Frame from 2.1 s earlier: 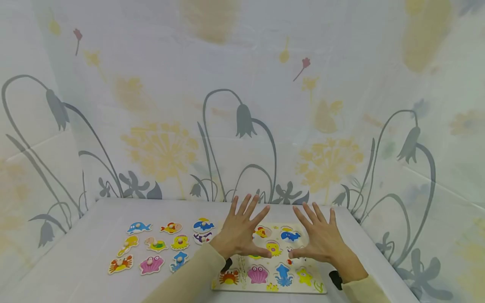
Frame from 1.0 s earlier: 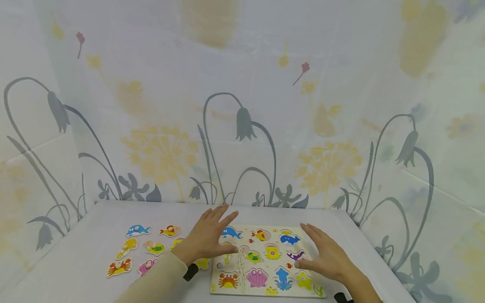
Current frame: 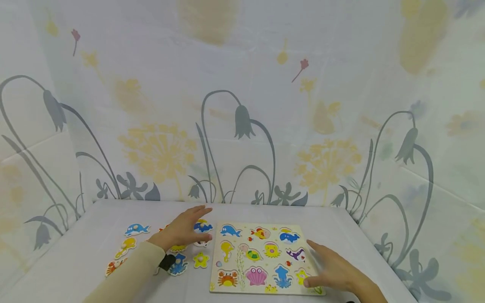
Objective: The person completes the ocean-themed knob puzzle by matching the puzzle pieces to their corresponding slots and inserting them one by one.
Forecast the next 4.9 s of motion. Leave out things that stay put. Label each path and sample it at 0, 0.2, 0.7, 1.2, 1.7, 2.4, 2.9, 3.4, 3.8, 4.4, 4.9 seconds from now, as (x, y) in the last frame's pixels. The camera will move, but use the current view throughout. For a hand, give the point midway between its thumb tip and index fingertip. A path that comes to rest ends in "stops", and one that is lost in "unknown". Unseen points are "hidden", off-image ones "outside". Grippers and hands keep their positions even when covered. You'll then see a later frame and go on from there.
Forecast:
dark blue whale puzzle piece: (202, 226) (202, 226) (202, 226) (202, 226) (202, 226) (202, 226) (204, 227) (204, 227) (203, 228) (214, 226) (237, 228)
left hand: (214, 222) (212, 222) (209, 222) (207, 226) (207, 227) (208, 227) (208, 226) (208, 227) (208, 226) (218, 223) (240, 226)
right hand: (307, 258) (308, 262) (309, 271) stops

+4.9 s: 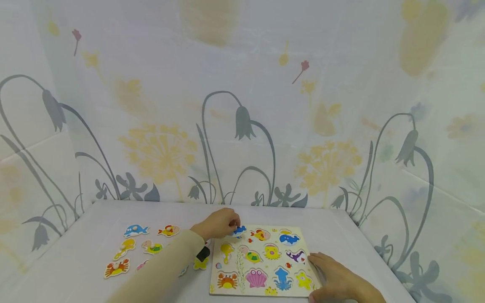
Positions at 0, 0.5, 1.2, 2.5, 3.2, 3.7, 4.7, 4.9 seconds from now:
dark blue whale puzzle piece: (237, 230) (257, 235) (279, 237) (288, 238) stops
left hand: (240, 228) (259, 231) (280, 235) (290, 236) (293, 236) (293, 236) (295, 240) (295, 241)

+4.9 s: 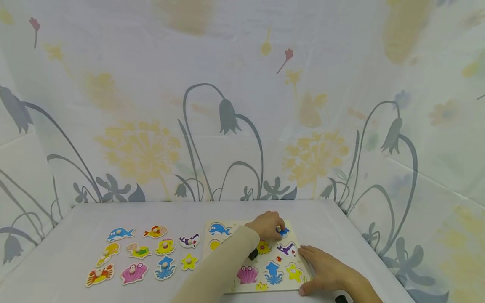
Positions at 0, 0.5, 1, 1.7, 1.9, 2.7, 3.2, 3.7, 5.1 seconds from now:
left hand: (285, 235) (285, 236) (282, 237) (259, 250) (249, 250) (200, 238) (177, 233) (167, 234) (161, 232)

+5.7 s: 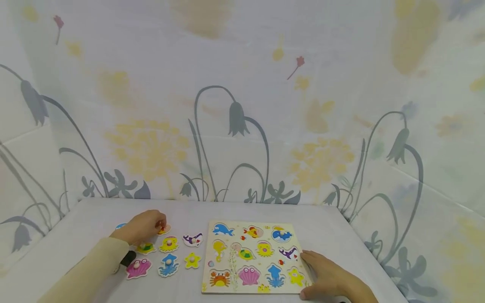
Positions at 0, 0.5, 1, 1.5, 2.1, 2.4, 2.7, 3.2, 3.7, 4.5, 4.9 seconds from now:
red and yellow fish puzzle piece: (161, 229) (163, 228) (172, 228) (188, 230) (208, 231) (220, 232) (228, 235) (244, 235) (250, 233) (254, 233) (254, 233)
left hand: (166, 229) (167, 228) (177, 227) (194, 229) (212, 230) (223, 231) (232, 234) (247, 231) (252, 230) (257, 231) (256, 231)

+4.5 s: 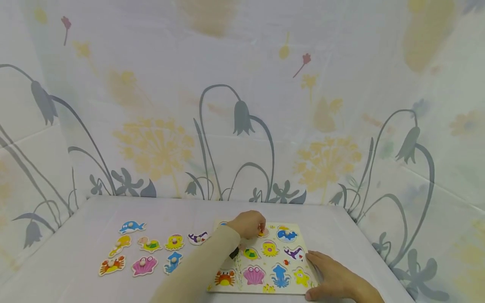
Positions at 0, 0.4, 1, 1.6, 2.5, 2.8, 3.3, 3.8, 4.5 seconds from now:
left hand: (262, 230) (261, 231) (264, 234) (261, 239) (245, 257) (232, 258) (205, 252) (180, 245) (152, 237)

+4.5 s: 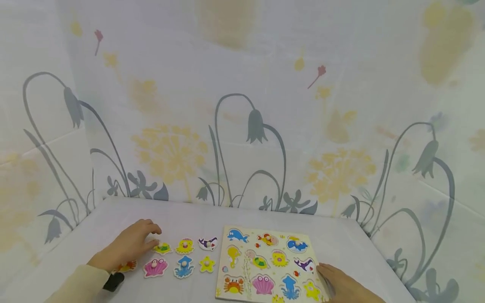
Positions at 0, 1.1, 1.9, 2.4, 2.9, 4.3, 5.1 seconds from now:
light blue dolphin puzzle piece: (145, 228) (145, 228) (146, 228) (146, 228) (149, 223) (220, 232) (238, 235)
left hand: (163, 239) (150, 230) (149, 227) (149, 227) (152, 222) (223, 229) (240, 231)

